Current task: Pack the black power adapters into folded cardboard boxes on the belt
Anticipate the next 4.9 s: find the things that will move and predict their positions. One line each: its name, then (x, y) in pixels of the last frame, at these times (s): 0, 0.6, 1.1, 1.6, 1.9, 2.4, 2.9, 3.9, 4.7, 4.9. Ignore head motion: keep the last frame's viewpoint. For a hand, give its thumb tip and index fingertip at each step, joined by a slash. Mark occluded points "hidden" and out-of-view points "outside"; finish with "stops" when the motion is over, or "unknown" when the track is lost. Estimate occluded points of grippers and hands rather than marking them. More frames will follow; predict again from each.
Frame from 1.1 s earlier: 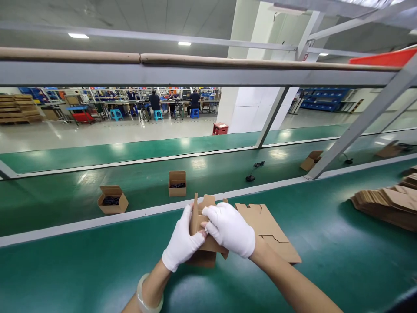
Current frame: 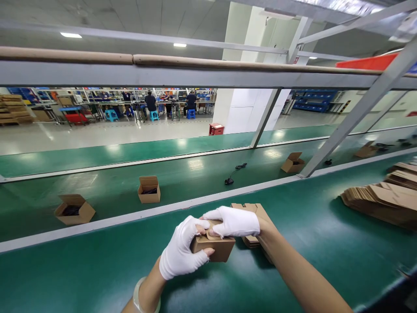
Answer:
folded brown cardboard box: (214, 242) (209, 208) (224, 224) (230, 216) (229, 235) (229, 235) (229, 235) (227, 234) (197, 214) (165, 193)
black power adapter with cable: (229, 181) (229, 181) (212, 184) (193, 171) (185, 170) (162, 209) (207, 225) (227, 232) (197, 215) (167, 195)
flat cardboard box blank: (258, 217) (258, 217) (258, 217) (258, 217) (258, 217) (258, 217) (258, 217) (258, 217) (257, 225) (259, 228)
left hand: (211, 250)/(204, 235) (201, 220)/(194, 203) (214, 190)/(207, 183) (191, 171)/(191, 169) (165, 169)/(176, 167) (156, 198)/(162, 192) (193, 220)/(198, 208) (214, 234)/(215, 220) (184, 206)/(184, 201) (158, 191)/(158, 186)
right hand: (211, 233)/(202, 226) (223, 216)/(214, 221) (228, 241)/(222, 241) (217, 228)/(212, 232) (176, 240)/(177, 213) (183, 232)/(183, 232) (214, 218)/(209, 219) (232, 233)/(229, 234) (242, 210)/(238, 210) (257, 206)/(263, 212)

